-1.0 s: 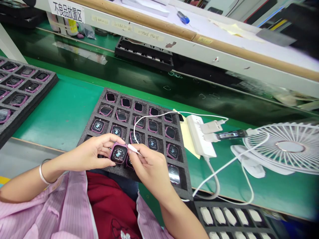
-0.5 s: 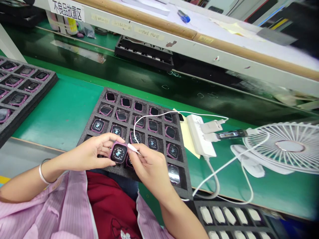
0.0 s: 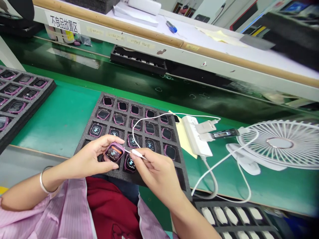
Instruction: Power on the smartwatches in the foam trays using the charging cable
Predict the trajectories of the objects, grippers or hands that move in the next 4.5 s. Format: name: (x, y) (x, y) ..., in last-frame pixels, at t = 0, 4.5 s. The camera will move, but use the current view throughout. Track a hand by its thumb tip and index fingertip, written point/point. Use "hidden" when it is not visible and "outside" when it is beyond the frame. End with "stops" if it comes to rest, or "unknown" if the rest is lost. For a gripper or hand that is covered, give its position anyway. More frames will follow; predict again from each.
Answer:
black foam tray of white watches: (235, 222) (137, 134)
white charging cable: (141, 119) (227, 202)
left hand: (118, 167)/(124, 143) (106, 115)/(99, 97)
right hand: (133, 152)/(130, 156) (171, 173)/(159, 148)

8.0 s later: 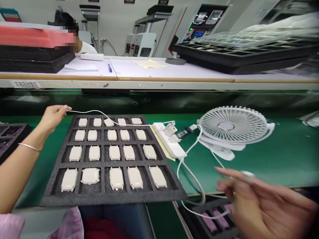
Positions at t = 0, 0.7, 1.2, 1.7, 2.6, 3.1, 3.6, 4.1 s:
white charging cable: (207, 216) (140, 112) (139, 120) (142, 117) (164, 134) (164, 134) (164, 134) (128, 120)
white charging cable: (102, 114) (106, 114) (108, 117) (105, 116) (105, 112) (104, 110) (105, 110) hidden
left hand: (68, 106)/(69, 109) (87, 122)/(84, 123) (88, 123)/(85, 121) (86, 124)/(86, 121) unknown
right hand: (204, 163)/(207, 161) (139, 109)/(140, 112) (136, 123)/(137, 120) (141, 115)/(144, 119) (141, 117)/(139, 121) (142, 117)/(139, 120) (142, 117)/(139, 121) (131, 118)/(130, 120)

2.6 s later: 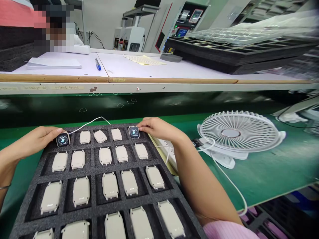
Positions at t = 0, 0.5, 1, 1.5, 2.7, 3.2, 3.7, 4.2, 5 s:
white charging cable: (167, 149) (167, 149) (167, 149) (124, 133) hidden hidden hidden hidden (106, 136)
white charging cable: (93, 124) (92, 121) (93, 121) hidden (90, 121) (110, 129) (111, 128) (107, 125) (97, 126)
right hand: (139, 127)/(135, 131) (138, 127)/(135, 131) (139, 127)/(136, 131) (127, 130)/(125, 133) (123, 130)/(120, 133) (121, 130)/(120, 135) (122, 127)/(122, 134) (120, 125)/(121, 135) (111, 132)/(109, 136)

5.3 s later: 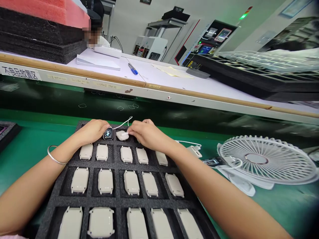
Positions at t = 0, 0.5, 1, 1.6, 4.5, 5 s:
white charging cable: (127, 133) hidden hidden (126, 127) hidden hidden
white charging cable: (124, 123) (122, 123) (124, 122) (120, 108) (114, 134) (116, 133)
left hand: (109, 125)/(109, 131) (110, 126)/(110, 131) (112, 125)/(110, 132) (102, 111)/(99, 109) (94, 141)/(91, 145) (95, 140)/(94, 145)
right hand: (129, 131)/(126, 136) (126, 132)/(123, 134) (126, 131)/(123, 134) (133, 126)/(130, 129) (125, 155)/(120, 156) unknown

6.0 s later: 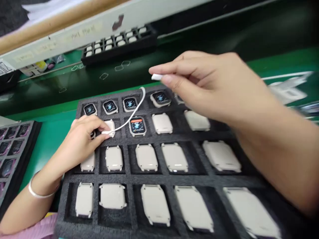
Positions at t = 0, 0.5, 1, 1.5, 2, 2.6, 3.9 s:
white charging cable: (157, 77) (214, 120) (215, 120) (210, 106) (205, 108) (166, 126) (172, 119)
white charging cable: (134, 114) (144, 112) (136, 111) (132, 103) (132, 103) (132, 105) (134, 108)
white smartwatch: (162, 123) (162, 123) (162, 123) (162, 123) (162, 123) (160, 123) (168, 127)
white smartwatch: (197, 120) (202, 119) (204, 117) (201, 119) (198, 119) hidden (198, 121)
left hand: (110, 134)/(107, 135) (111, 132)/(108, 131) (109, 130)/(106, 123) (104, 118)/(111, 122) (102, 119)/(109, 124) (107, 121)/(111, 124) (110, 122)/(109, 124)
right hand: (159, 80)/(146, 75) (220, 118)/(206, 123) (232, 115)/(219, 123) (216, 108)/(201, 112) (212, 109)/(203, 115) (187, 120)/(172, 127) (181, 115)/(176, 121)

